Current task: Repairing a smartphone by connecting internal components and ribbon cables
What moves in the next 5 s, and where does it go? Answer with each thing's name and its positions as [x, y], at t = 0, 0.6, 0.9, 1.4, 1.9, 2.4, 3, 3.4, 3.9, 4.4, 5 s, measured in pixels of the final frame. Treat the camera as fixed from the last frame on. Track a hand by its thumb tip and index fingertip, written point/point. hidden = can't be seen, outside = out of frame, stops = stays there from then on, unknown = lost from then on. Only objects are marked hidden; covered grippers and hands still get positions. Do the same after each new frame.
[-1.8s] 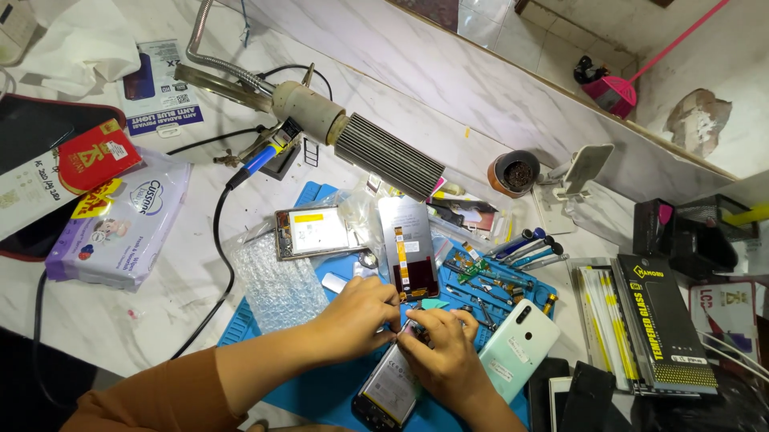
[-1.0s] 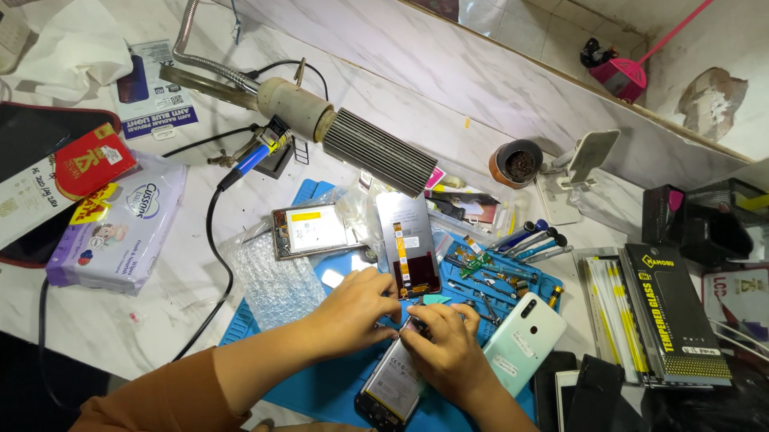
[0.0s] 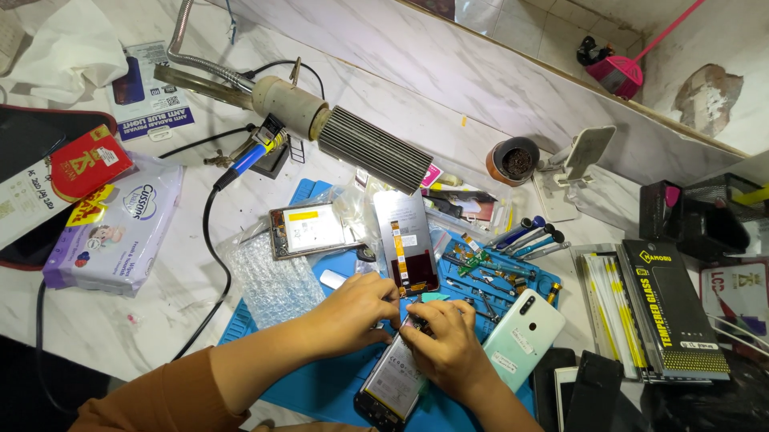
left hand: [390, 345]/[397, 327] [389, 344]/[395, 330] [391, 343]/[397, 331] [390, 341]/[395, 331] [390, 341]/[396, 329] [390, 342]/[397, 329] [398, 341]/[395, 329] [398, 338]/[396, 328] [399, 333]/[396, 329] [404, 331]/[397, 326] [403, 327]/[396, 322]

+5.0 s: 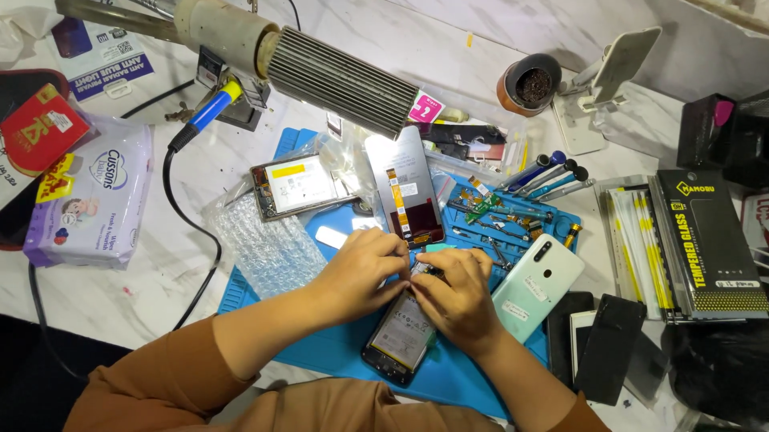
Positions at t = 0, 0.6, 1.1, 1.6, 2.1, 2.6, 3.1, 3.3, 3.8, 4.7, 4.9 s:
small phone circuit board: [428, 271] [425, 276] [411, 278] [406, 276] stops
left hand: [404, 282]/[397, 279] [403, 282]/[395, 280] [388, 283]/[385, 272] [387, 278]/[379, 284] [383, 266]/[379, 272] [383, 272]/[380, 276] [380, 274]/[381, 283] [380, 274]/[381, 284] [381, 276]/[380, 286] [380, 275]/[387, 280] [382, 276]/[391, 280]
right hand: [414, 280]/[416, 283] [413, 281]/[414, 287] [400, 285]/[397, 288] [397, 283]/[394, 286] [403, 282]/[403, 279] [401, 280]/[396, 281] stops

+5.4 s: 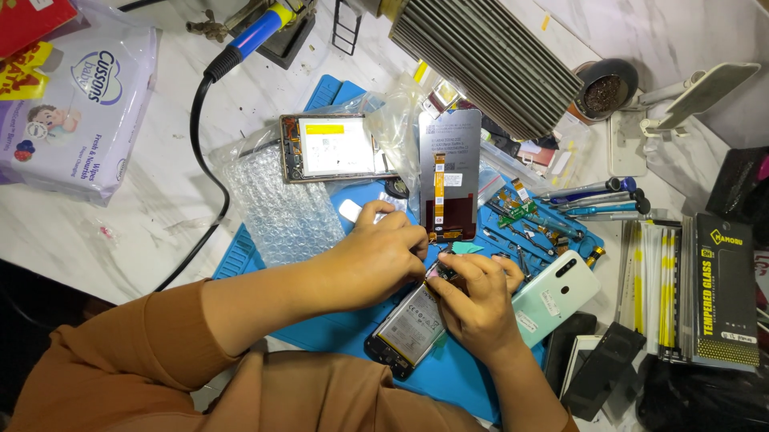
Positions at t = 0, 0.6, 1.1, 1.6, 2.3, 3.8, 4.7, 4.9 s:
left hand: [414, 271]/[416, 280] [415, 271]/[418, 273] [419, 274]/[416, 270] [419, 275]/[423, 270] [419, 276]/[422, 273] [417, 271]/[428, 278] [417, 276]/[428, 271] [418, 277]/[428, 270]
right hand: [439, 284]/[431, 277] [439, 284]/[431, 278] [438, 285]/[431, 278] [436, 286]/[432, 278] [435, 287]/[433, 286] [439, 284]/[435, 285] [456, 285]/[437, 292] [456, 283]/[437, 292]

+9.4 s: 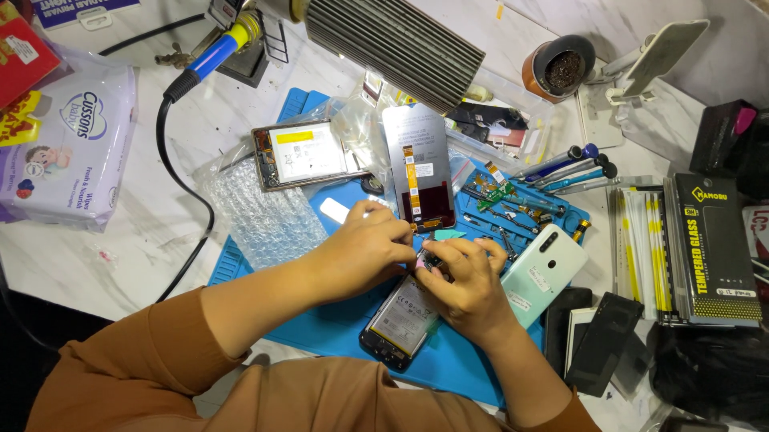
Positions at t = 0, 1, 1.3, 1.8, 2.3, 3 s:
right hand: [436, 267]/[422, 274] [434, 268]/[423, 275] [435, 268]/[422, 273] [433, 272]/[427, 268] [438, 285]/[456, 244] [436, 289]/[445, 262]

